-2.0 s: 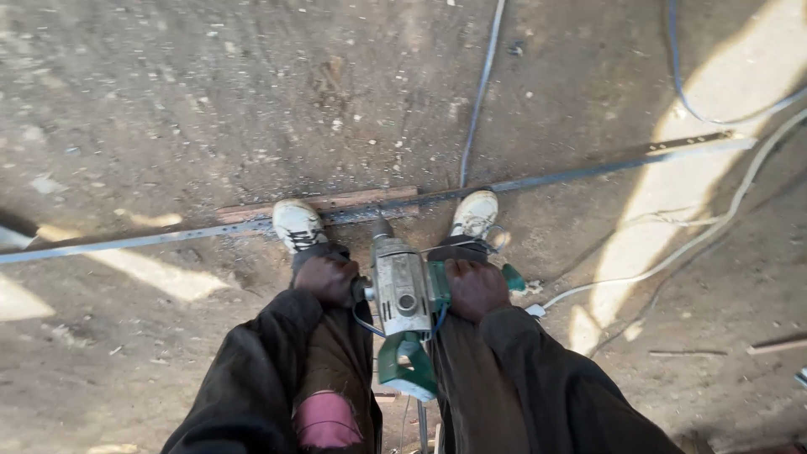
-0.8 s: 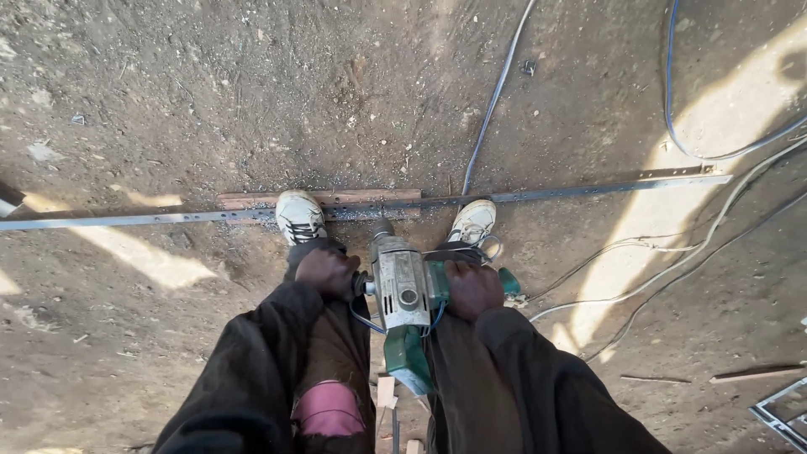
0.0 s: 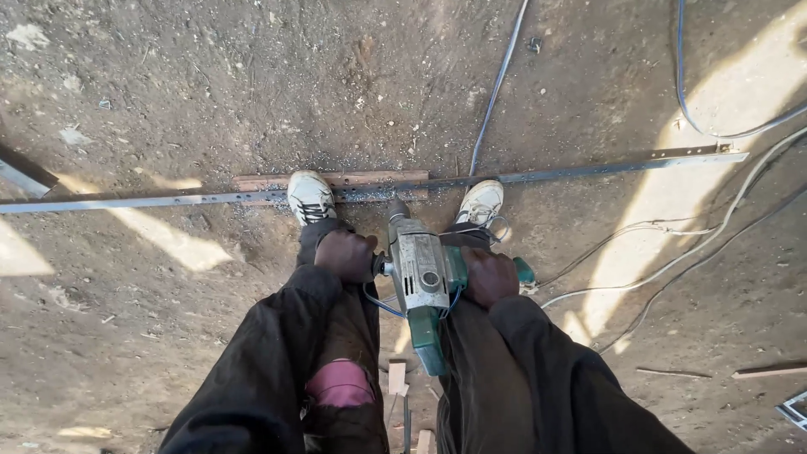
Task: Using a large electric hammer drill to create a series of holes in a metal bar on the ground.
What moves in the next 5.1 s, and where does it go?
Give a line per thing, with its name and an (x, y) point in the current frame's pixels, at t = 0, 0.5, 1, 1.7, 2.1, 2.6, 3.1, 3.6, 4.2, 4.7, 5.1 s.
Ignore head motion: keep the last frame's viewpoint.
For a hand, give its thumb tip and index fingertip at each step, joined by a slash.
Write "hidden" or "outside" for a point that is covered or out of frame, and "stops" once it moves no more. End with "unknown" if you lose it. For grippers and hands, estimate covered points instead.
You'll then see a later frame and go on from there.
green and silver electric hammer drill: (420, 269) (439, 268) stops
left hand: (371, 268)/(366, 254) (390, 255)/(387, 248) (392, 256)/(388, 248) (410, 247)/(402, 242) (401, 249)/(394, 244) (401, 248)/(398, 241) (397, 250)/(394, 239) (400, 246)/(398, 239) (399, 254)/(396, 242) (402, 259)/(396, 238) (398, 262)/(393, 244)
right hand: (458, 271)/(463, 253) (478, 275)/(482, 251) (478, 274)/(483, 252) (485, 259)/(492, 244) (485, 253)/(494, 246) (483, 258)/(491, 242) (484, 257)/(488, 238) (483, 259)/(490, 239) stops

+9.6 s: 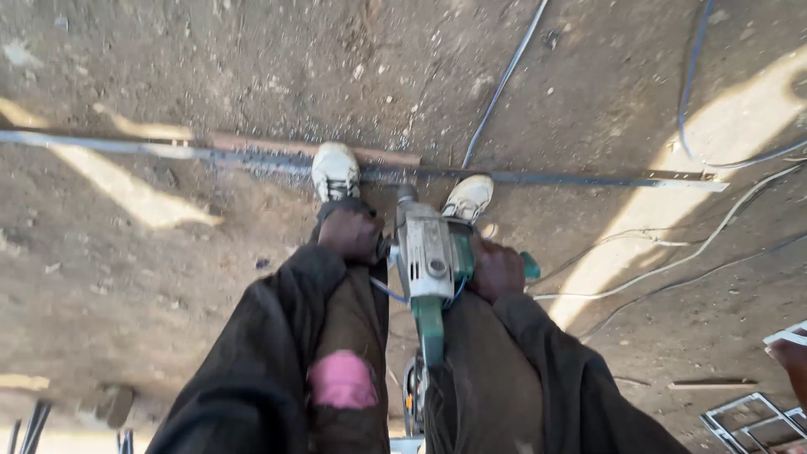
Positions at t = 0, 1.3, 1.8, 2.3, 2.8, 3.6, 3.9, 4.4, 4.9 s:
left hand: (377, 237)/(365, 242) (391, 240)/(384, 237) (388, 247)/(386, 230) (386, 251)/(385, 230) (387, 249)/(386, 231) (386, 247)/(385, 232) (385, 248)/(384, 233) (386, 244)/(386, 231) (383, 251)/(383, 233)
right hand: (468, 264)/(474, 249) (472, 260)/(483, 249) (476, 251)/(486, 248) stops

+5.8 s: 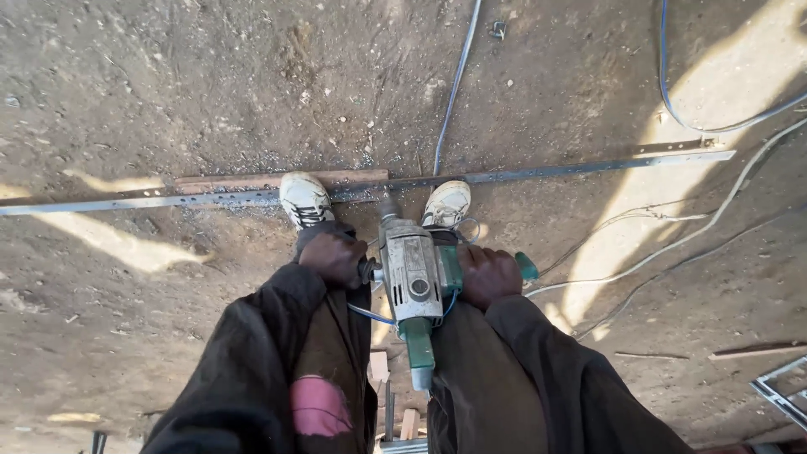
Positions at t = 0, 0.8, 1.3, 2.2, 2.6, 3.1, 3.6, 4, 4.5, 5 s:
green and silver electric hammer drill: (414, 276) (413, 276) (413, 275) (414, 275) (413, 274) (410, 270) (418, 289) (457, 341) (446, 334) (437, 324)
left hand: (357, 273)/(356, 256) (356, 274)/(354, 257) (357, 275)/(354, 257) (357, 274)/(356, 257) (357, 273)/(353, 254) (355, 274)/(353, 257) (361, 282)/(357, 274) (401, 360)/(394, 352) (436, 392)/(428, 388) (434, 378)/(423, 382)
right hand: (456, 265)/(464, 258) (454, 266)/(464, 255) (452, 266)/(462, 253) (450, 266)/(461, 253) (450, 266)/(461, 254) (455, 263)/(465, 258) (461, 299)/(461, 274) (504, 321)/(479, 297) (462, 286)/(444, 262) (534, 161)/(534, 158)

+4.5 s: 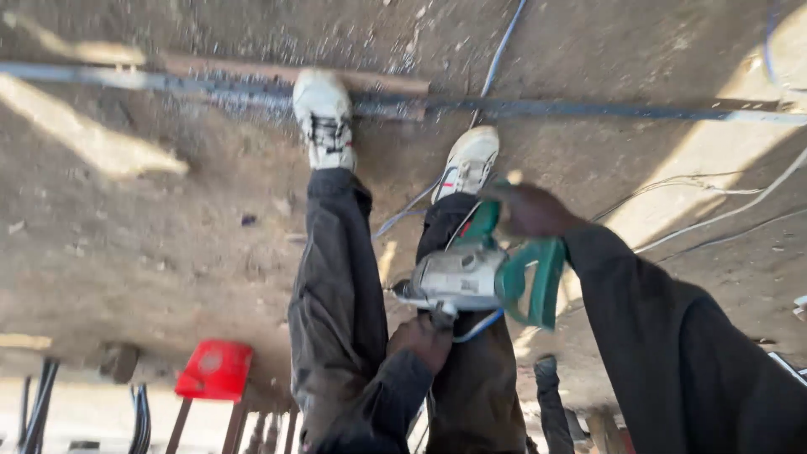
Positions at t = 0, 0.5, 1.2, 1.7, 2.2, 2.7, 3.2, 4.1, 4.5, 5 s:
green and silver electric hammer drill: (464, 277) (457, 265) (449, 263) (429, 265) (448, 258) (450, 258) (434, 251) stops
long flat metal bar with holes: (426, 102) (426, 102) (420, 89) (232, 66) (133, 52) (133, 58) (95, 55) (91, 56) (88, 55) (86, 61)
left hand: (446, 336)/(436, 332) (448, 320)/(433, 324) (442, 318)/(427, 322) (447, 312)/(430, 317) (445, 313)/(432, 318) (441, 313)/(428, 315) (440, 307)/(433, 315) (435, 305)/(426, 311) (433, 304)/(425, 310) (436, 310)/(424, 314)
right hand: (496, 225)/(480, 196) (592, 100)/(592, 98) (565, 94)/(560, 98) (407, 77)/(408, 77) (476, 70)/(471, 87) (527, 80)/(524, 85) (472, 89)/(468, 91) (461, 79)/(459, 89) (460, 84)/(456, 89) (457, 85)/(456, 112)

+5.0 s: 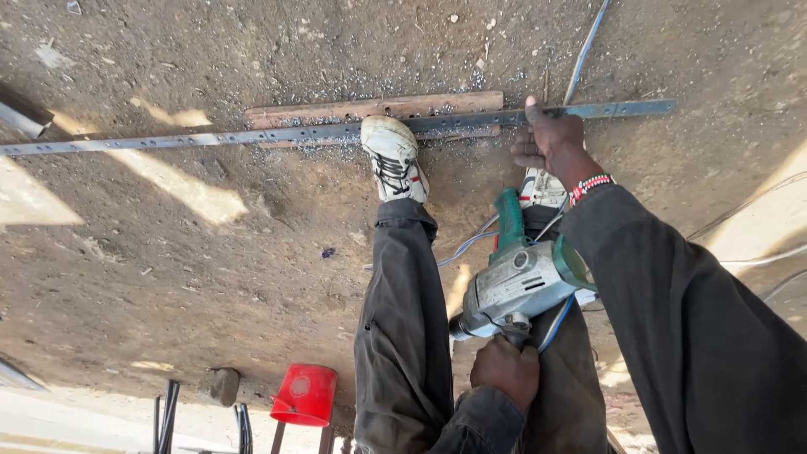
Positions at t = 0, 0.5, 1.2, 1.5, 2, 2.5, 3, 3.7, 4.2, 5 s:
green and silver electric hammer drill: (522, 281) (592, 309) (569, 281) (550, 248) (553, 237) (554, 232) (551, 237) (559, 235) (539, 230) (532, 240)
left hand: (530, 349)/(515, 354) (575, 390)/(547, 382) (480, 260)/(472, 257) (464, 236)/(460, 224) (464, 223)/(461, 217) (466, 222)/(464, 215) (464, 225)/(461, 221) (467, 225)/(464, 222) (456, 222)/(452, 220) (454, 235)/(447, 214)
right hand: (525, 101)/(526, 129) (591, 224)/(557, 231) (642, 298)/(624, 246) (618, 267)/(606, 214) (619, 256)/(608, 205) (627, 248)/(610, 199) (629, 249)/(609, 200) (630, 245)/(613, 195) (616, 242)/(609, 201) (603, 222)/(617, 215)

